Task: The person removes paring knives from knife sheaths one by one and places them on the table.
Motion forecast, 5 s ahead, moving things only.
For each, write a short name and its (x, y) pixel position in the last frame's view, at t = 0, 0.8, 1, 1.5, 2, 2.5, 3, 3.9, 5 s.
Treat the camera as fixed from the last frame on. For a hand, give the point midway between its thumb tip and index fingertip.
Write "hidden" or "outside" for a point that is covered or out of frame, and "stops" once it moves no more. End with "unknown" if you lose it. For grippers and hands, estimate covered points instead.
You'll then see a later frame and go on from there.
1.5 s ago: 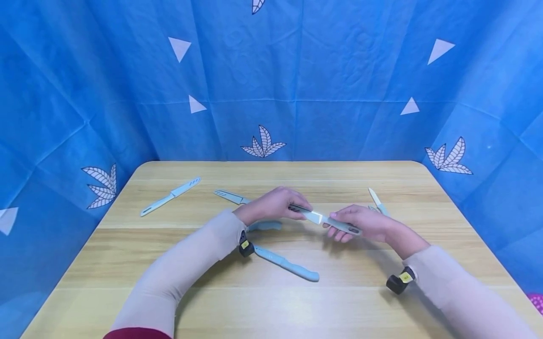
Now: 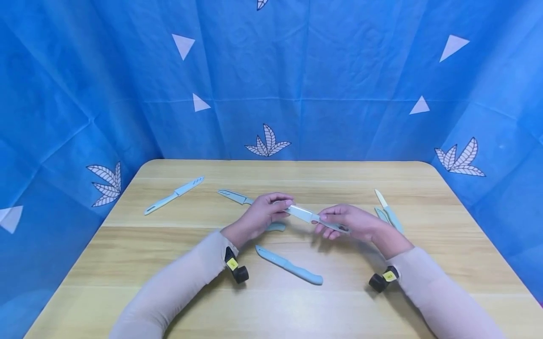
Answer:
paring knife with pale green slotted handle: (316, 218) (314, 218) (313, 219) (308, 223) (307, 228) stops
pale green slotted knife sheath: (298, 212) (294, 211) (292, 212) (289, 215) (288, 219) stops
left hand: (288, 202) (282, 197) (283, 198) (282, 203) (281, 207) (279, 208) stops
right hand: (315, 223) (312, 222) (311, 223) (305, 227) (304, 232) stops

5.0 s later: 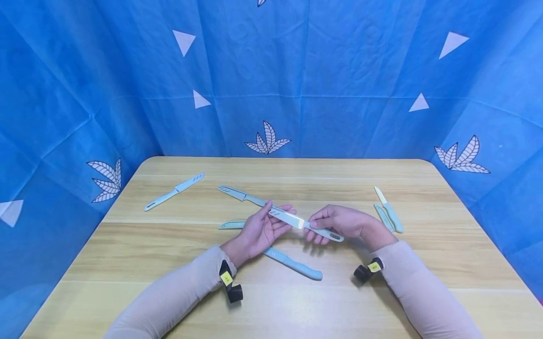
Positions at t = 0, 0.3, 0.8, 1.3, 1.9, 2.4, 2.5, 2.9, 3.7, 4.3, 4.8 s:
paring knife with pale green slotted handle: (309, 226) (310, 226) (311, 226) (313, 226) (314, 225) (315, 225) (316, 225) (316, 224) (319, 224) (321, 223) (324, 222)
pale green slotted knife sheath: (285, 217) (284, 216) (283, 216) (282, 215) (281, 213) (279, 212) (279, 212) (278, 211) (277, 210) stops
left hand: (276, 204) (276, 203) (274, 203) (274, 203) (273, 202) (271, 200) (271, 200) (270, 199) (268, 197) stops
right hand: (305, 231) (306, 231) (307, 231) (309, 231) (311, 231) (312, 230) (312, 230) (313, 230) (316, 229) (318, 228) (322, 227)

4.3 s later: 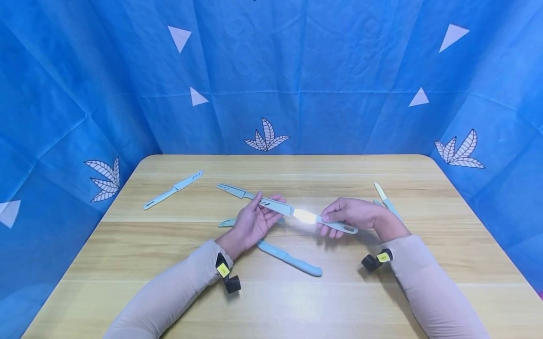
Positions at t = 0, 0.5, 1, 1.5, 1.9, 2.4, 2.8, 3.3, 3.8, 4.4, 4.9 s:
paring knife with pale green slotted handle: (321, 220) (323, 219) (326, 219) (328, 218) (330, 218) (330, 217) (331, 214) (336, 211) (338, 204) (342, 195) (345, 194)
pale green slotted knife sheath: (276, 206) (274, 205) (273, 204) (272, 202) (271, 200) (271, 201) (273, 202) (277, 201) (281, 201) (286, 197) (292, 195)
left hand: (265, 194) (264, 193) (263, 192) (262, 191) (260, 189) (260, 189) (264, 190) (266, 188) (271, 187) (276, 184) (284, 182)
right hand: (318, 225) (321, 225) (324, 224) (328, 223) (330, 223) (331, 223) (332, 220) (337, 217) (338, 210) (341, 201) (343, 199)

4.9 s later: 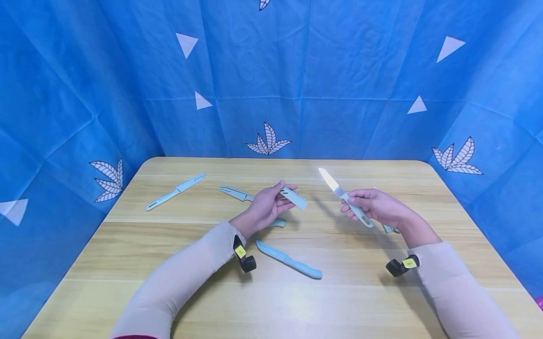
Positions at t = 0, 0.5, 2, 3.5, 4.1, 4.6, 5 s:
paring knife with pale green slotted handle: (345, 197) (349, 198) (361, 198) (368, 203) (369, 206) stops
pale green slotted knife sheath: (294, 198) (303, 197) (331, 200) (352, 210) (353, 213) (356, 217) (359, 220)
left hand: (286, 185) (295, 183) (325, 187) (350, 198) (352, 203) (355, 205) (358, 205)
right hand: (343, 202) (347, 203) (360, 202) (365, 206) (364, 209) stops

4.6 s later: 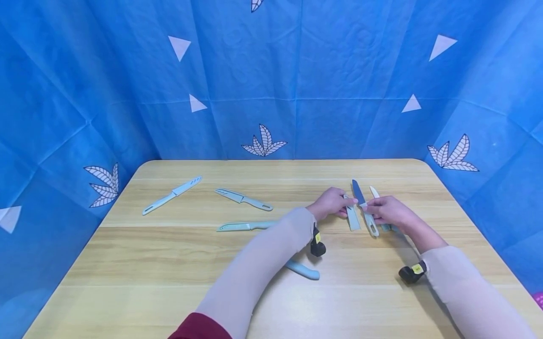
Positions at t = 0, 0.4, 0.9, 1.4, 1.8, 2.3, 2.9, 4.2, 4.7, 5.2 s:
left hand: (352, 204) (354, 205) (351, 204) (352, 205) (352, 205) (351, 206) (348, 204) (327, 199) (317, 198) (307, 206)
right hand: (361, 210) (360, 212) (362, 211) (363, 214) (364, 214) (364, 214) (366, 213) (359, 202) (353, 201) (342, 207)

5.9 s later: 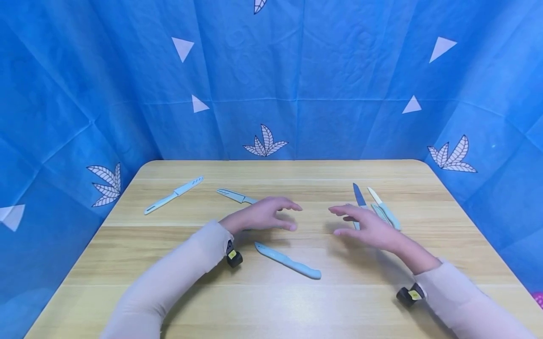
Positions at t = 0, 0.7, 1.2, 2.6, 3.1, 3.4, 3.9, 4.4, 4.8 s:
light blue sheathed paring knife: (288, 261) (288, 261) (288, 261) (290, 258) (289, 244) (292, 236) (296, 233) (295, 228) (296, 227)
left hand: (296, 219) (287, 238) (280, 250) (275, 257) (276, 244) (276, 234) (284, 231) (285, 224) (282, 214)
right hand: (329, 221) (317, 239) (308, 253) (301, 265) (303, 252) (302, 242) (298, 237) stops

